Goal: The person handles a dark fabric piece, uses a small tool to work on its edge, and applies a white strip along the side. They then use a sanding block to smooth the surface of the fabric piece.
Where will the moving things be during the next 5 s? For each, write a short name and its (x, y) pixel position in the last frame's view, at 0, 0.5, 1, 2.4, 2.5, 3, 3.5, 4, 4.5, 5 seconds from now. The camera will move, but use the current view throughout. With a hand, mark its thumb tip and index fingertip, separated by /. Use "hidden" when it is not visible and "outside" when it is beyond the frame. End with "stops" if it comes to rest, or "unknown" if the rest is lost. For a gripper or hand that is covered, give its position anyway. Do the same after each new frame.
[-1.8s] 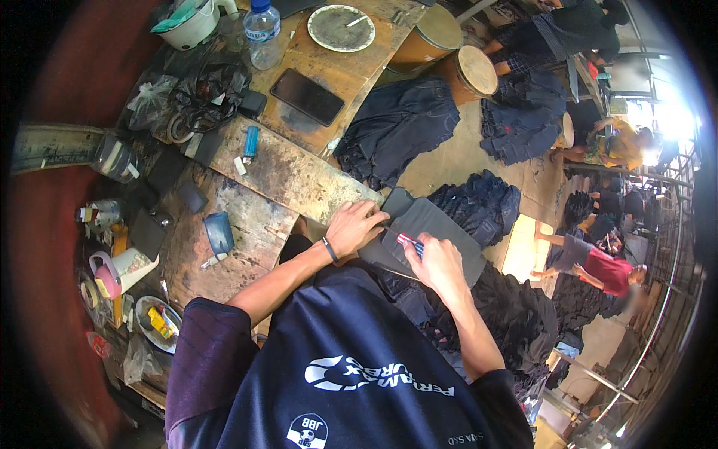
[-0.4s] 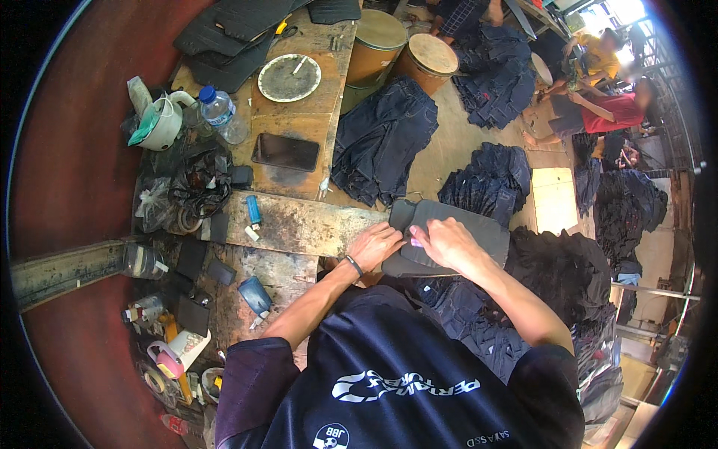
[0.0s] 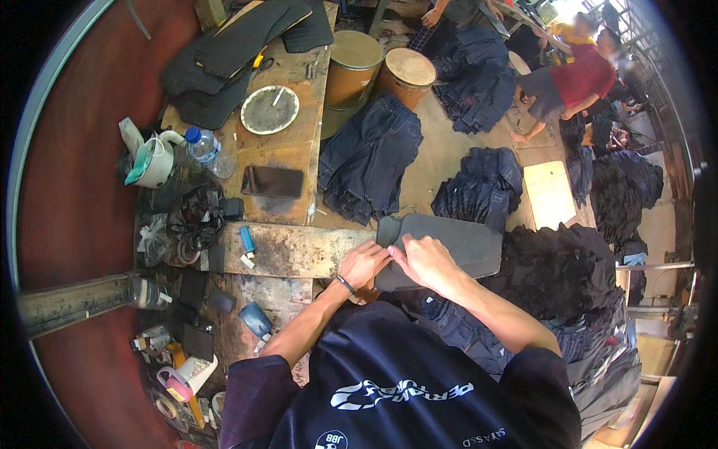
red-handled screwdriver: (416, 249) (434, 243) (452, 237) (500, 250) (501, 255) (513, 279) (514, 273) (510, 269) (506, 264) (508, 262)
large dark smooth pad: (486, 249) (486, 249) (486, 249) (483, 257) (488, 258) (492, 254) (501, 233) stops
smaller dark ridged fabric pad: (426, 236) (426, 236) (420, 246) (433, 251) (431, 253) (437, 249) (425, 250) stops
left hand: (388, 261)/(384, 257) (382, 259)/(378, 254) (390, 252)/(385, 246) (443, 236)/(439, 212) (450, 238)/(445, 215) (434, 243)/(435, 218) (491, 270)/(496, 256) (491, 267)/(491, 263) (489, 265)/(495, 256) (491, 266)/(491, 262)
right hand: (399, 257)/(406, 251) (392, 259)/(399, 249) (446, 239)/(452, 236) (502, 255)/(500, 256) (504, 260)/(501, 260) (515, 283)/(517, 279) (515, 276)/(517, 278) (512, 269)/(516, 275) (509, 263)/(513, 270) (510, 263)/(512, 267)

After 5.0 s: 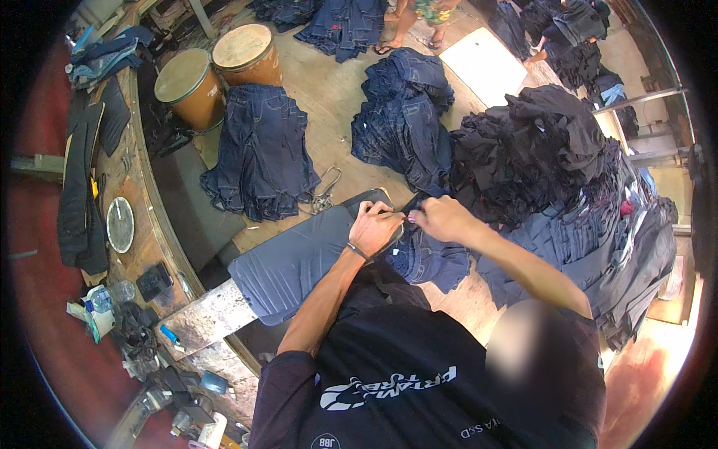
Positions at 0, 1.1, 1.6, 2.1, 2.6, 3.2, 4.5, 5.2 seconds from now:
red-handled screwdriver: (413, 217) (412, 216) (412, 219) (423, 217) (446, 189) (414, 164) (321, 240) (372, 225)
large dark smooth pad: (365, 200) (365, 200) (365, 200) (365, 200) (356, 214) (334, 235) (285, 276) (303, 272)
smaller dark ridged fabric pad: (292, 262) (292, 262) (292, 262) (292, 262) (296, 261) (289, 272) (298, 281) (353, 271)
left hand: (400, 224)/(400, 217) (400, 225)/(396, 217) (402, 224)/(397, 214) (400, 225)/(395, 220) (405, 218)/(397, 216) (390, 202)/(385, 203) (284, 308)/(285, 305) (288, 309)/(289, 300)
right hand: (415, 218)/(425, 217) (412, 216)/(420, 212) (414, 218)/(420, 209) (425, 220)/(439, 216) (459, 186)/(455, 194) (428, 162)/(418, 174) (324, 242)/(312, 222) (361, 235)/(365, 221)

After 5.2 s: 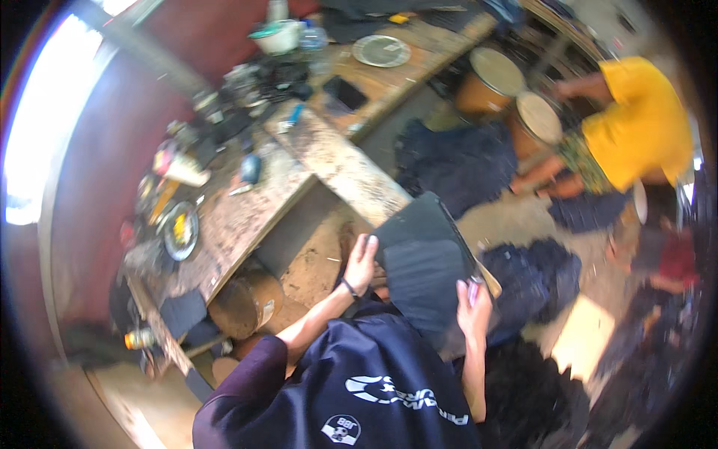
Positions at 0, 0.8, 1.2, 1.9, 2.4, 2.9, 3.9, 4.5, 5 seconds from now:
red-handled screwdriver: (472, 290) (492, 279) (474, 262) (439, 230) (473, 303) (488, 310) (473, 320) (464, 316) (460, 310)
large dark smooth pad: (424, 241) (421, 168) (418, 4) outside stops
smaller dark ridged fabric pad: (426, 286) (512, 283) (473, 248) (423, 209) (444, 258) (454, 266) (457, 274) (462, 277) (456, 271)
left hand: (370, 236)/(371, 235) (326, 148)/(334, 140) (364, 22)/(352, 28) (398, 174)/(403, 165) (390, 233)/(394, 209) (403, 236)/(405, 212) (424, 253)/(438, 222) (475, 288)/(469, 280) (465, 280)/(460, 266)
right hand: (463, 283)/(471, 283) (513, 272)/(498, 265) (495, 273)/(487, 276) (433, 226)/(447, 228) (467, 297)/(483, 299) (483, 304)/(486, 305) (469, 310)/(466, 314) (465, 305)/(462, 304) (461, 302)/(456, 301)

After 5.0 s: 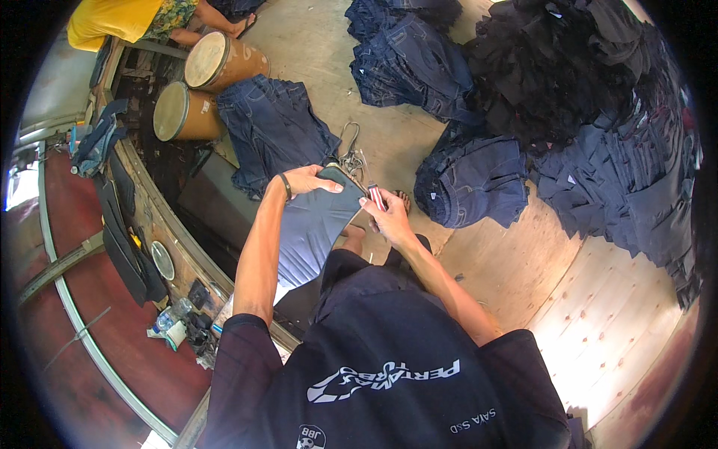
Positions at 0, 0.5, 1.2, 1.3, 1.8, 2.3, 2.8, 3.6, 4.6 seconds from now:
red-handled screwdriver: (376, 196) (382, 191) (317, 205) (308, 207) (262, 218) (271, 299) (265, 311) (260, 330) (256, 328)
smaller dark ridged fabric pad: (314, 222) (320, 222) (330, 192) (332, 182) (301, 226) stops
thin, nearly empty tape roll: hidden hidden hidden (219, 348) (219, 348) (219, 348) (218, 351) (269, 376) hidden
left hand: (339, 190)/(334, 182) (351, 189)/(329, 161) (310, 286)/(289, 288) (309, 296)/(293, 298) (310, 337)/(309, 333) (260, 347)/(256, 346) (226, 348)/(223, 348) (273, 371)/(272, 374) (288, 368)/(283, 370)
right hand: (361, 201)/(364, 202) (370, 196)/(376, 199) (379, 163)/(390, 162) (379, 154)/(394, 149) (263, 209)/(269, 194) (278, 292)/(281, 286) (273, 304)/(264, 296) (265, 324)/(256, 321) (263, 320)/(248, 319)

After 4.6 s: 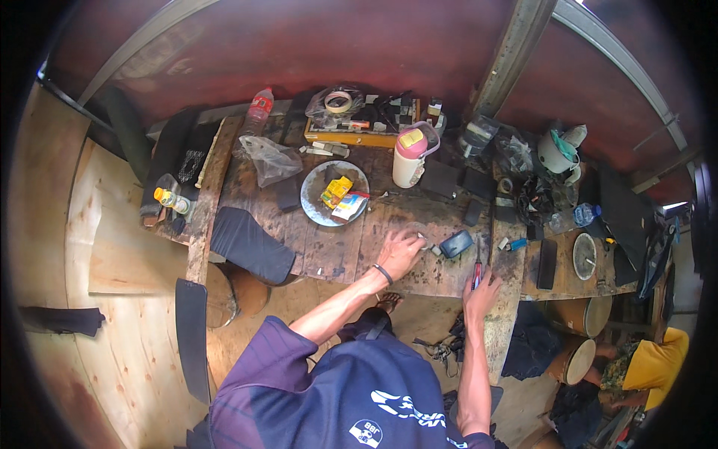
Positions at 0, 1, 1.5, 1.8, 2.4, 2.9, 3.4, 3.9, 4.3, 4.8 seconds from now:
white masking tape roll: (338, 101) (337, 89) (465, 310) (488, 391) outside (436, 445) (424, 439) stops
left hand: (421, 251)/(425, 241) (338, 100)/(335, 95) (470, 315)/(480, 293) (501, 361)/(489, 370) (458, 439)/(455, 434) (455, 441)/(456, 437) (469, 445)/(471, 441) (470, 442)/(470, 437) (469, 439)/(469, 435) (464, 433)/(462, 429)
right hand: (471, 278)/(488, 267) (471, 297)/(492, 283) (457, 331)/(478, 304) (487, 410)/(493, 398) outside outside/(423, 447) (432, 445)/(419, 441) (433, 443)/(419, 439) (434, 443)/(430, 443) (433, 439)/(434, 440)

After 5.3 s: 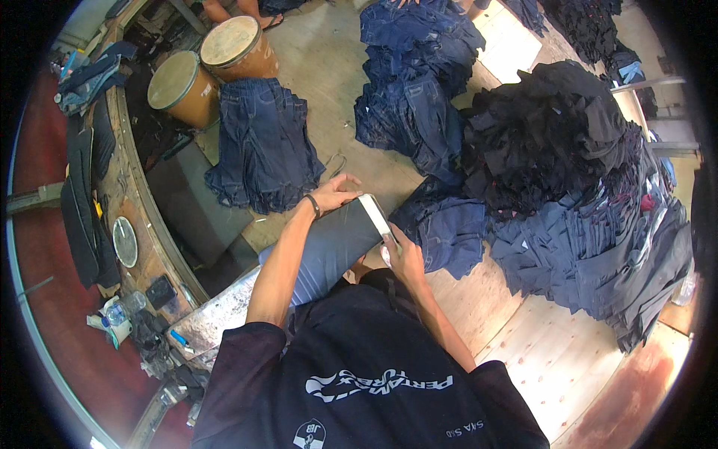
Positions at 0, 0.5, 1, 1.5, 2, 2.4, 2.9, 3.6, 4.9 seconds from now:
white masking tape roll: (387, 253) (387, 254) (391, 252) (396, 253) (397, 251) (398, 251) (373, 191) (360, 182) (396, 247)
left hand: (362, 192)/(363, 195) (366, 212)/(360, 203) (368, 214)/(362, 204) (371, 214)/(363, 209) (371, 213)/(361, 208) (372, 211)/(361, 207) (374, 212)/(364, 210) (375, 214)/(371, 202) (370, 208)/(370, 203)
right hand: (386, 236)/(390, 224) (386, 234)/(392, 233) (389, 240)/(394, 255) (390, 243)/(397, 255) (392, 242)/(397, 255) (392, 241)/(386, 244) (364, 183)/(358, 192) (355, 157)/(350, 170) (393, 238)/(394, 249)

